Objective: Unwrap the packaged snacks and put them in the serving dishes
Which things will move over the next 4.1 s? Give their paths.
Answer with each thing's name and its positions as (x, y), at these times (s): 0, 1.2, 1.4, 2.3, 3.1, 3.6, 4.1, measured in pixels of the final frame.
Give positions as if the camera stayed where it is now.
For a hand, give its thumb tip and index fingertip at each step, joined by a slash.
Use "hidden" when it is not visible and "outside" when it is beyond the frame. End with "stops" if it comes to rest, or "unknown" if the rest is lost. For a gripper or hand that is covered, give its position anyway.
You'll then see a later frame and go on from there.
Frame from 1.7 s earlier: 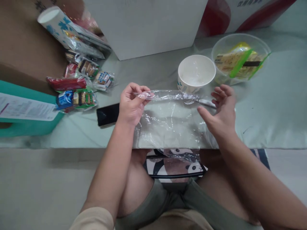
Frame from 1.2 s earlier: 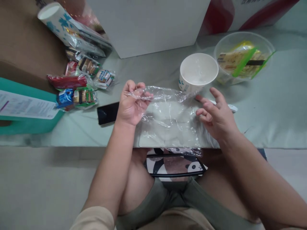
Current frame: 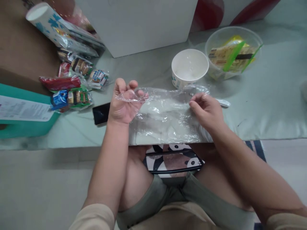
clear plastic wrap sheet: (166, 114) (184, 113) (185, 114) (176, 112) (185, 110) (182, 107) (176, 105)
left hand: (134, 91)/(125, 94) (150, 98)/(139, 93) (152, 110)/(144, 81) (146, 97)/(148, 95) (141, 93)/(138, 94) (127, 82)/(139, 96) (143, 97)/(142, 87)
right hand: (188, 103)/(192, 104) (213, 99)/(227, 90) (212, 98)/(221, 101) (208, 97)/(217, 99) (224, 93)/(238, 95) (245, 86)/(237, 92) (214, 97)/(229, 88)

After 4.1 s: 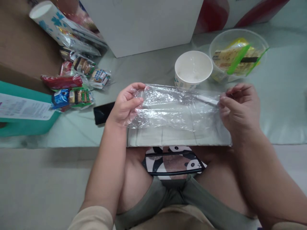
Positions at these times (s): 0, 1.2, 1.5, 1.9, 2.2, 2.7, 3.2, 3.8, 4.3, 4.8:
clear plastic wrap sheet: (178, 107) (185, 102) (188, 105) (187, 108) (184, 106) (184, 106) (184, 104) (186, 101) (194, 113) (185, 122)
left hand: (145, 99)/(144, 88) (179, 110)/(175, 102) (173, 103)/(171, 102) (177, 109)/(173, 102) (173, 107)/(163, 95) (175, 104)/(171, 101) (169, 100)/(164, 100) (165, 96)/(161, 95) (179, 107)/(171, 105) (170, 104)/(165, 103)
right hand: (218, 99)/(233, 91) (193, 102)/(198, 105) (198, 102)/(202, 103) (194, 103)/(200, 104) (195, 102)/(201, 103) (189, 102)/(196, 106) (193, 102)/(199, 104) (196, 100)/(200, 104) (196, 109)/(200, 116) (188, 105)/(196, 104)

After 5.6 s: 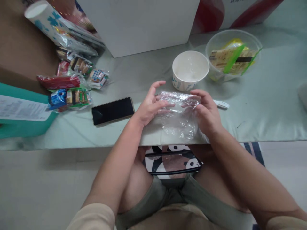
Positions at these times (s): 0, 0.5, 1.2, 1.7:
clear plastic wrap sheet: (178, 115) (176, 107) (178, 116) (176, 103)
left hand: (169, 101)/(167, 84) (173, 109)/(171, 102) (159, 100)/(163, 110) (162, 105)/(162, 95)
right hand: (193, 105)/(188, 94) (182, 107)/(184, 111) (205, 92)/(193, 111) (180, 107)/(188, 108)

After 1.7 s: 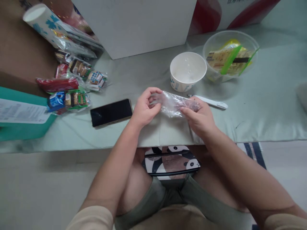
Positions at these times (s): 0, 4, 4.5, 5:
clear plastic wrap sheet: (175, 104) (188, 77) stops

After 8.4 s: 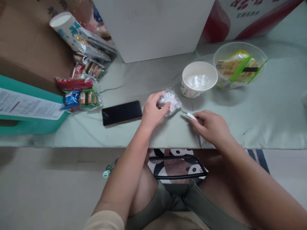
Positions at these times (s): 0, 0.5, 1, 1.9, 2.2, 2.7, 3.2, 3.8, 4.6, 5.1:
clear plastic wrap sheet: (169, 102) (177, 107) (184, 114) (187, 112) (174, 113) (173, 107) (168, 110) (168, 109) (157, 104) (161, 103)
blue, white and green snack packets: (169, 102) (174, 105) (178, 110) (183, 113) (181, 114) (178, 115) (171, 118) (174, 122) (198, 107) (249, 94)
white utility knife: (193, 118) (215, 115) stops
left hand: (167, 103)/(166, 95) (189, 119)/(191, 122) (176, 114)/(177, 106) (156, 106)/(158, 98) (161, 104)/(164, 107) (163, 93)/(162, 97) (153, 95)/(154, 99) (160, 89)/(159, 94) (133, 81)/(132, 95) (140, 82)/(136, 94)
right hand: (190, 119)/(191, 122) (192, 120)/(187, 110) (198, 120)/(195, 121) unknown

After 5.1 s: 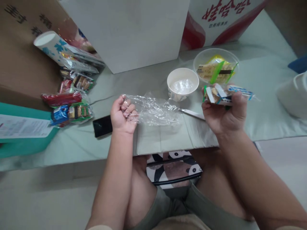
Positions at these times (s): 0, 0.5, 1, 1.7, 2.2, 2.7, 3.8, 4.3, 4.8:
clear plastic wrap sheet: (151, 111) (156, 109) (158, 110) (151, 133) (156, 129) (157, 122) (140, 118) (139, 118) (147, 118)
blue, white and green snack packets: (226, 95) (218, 61) (208, 73) (208, 79) stops
left hand: (126, 94)/(125, 105) (131, 91)/(127, 101) (129, 96)/(129, 98) (136, 110)/(134, 114) (129, 105)/(126, 107) (124, 99)/(124, 102) (100, 102)/(97, 106) (108, 98)/(104, 104) (104, 108)/(107, 105)
right hand: (230, 91)/(218, 87) (208, 60)/(216, 53) (205, 70)/(209, 57) (170, 121)/(165, 110) (181, 108)/(183, 111) (181, 107)/(184, 111) (175, 124)/(175, 126) (164, 145)/(161, 133) (180, 133)/(181, 136)

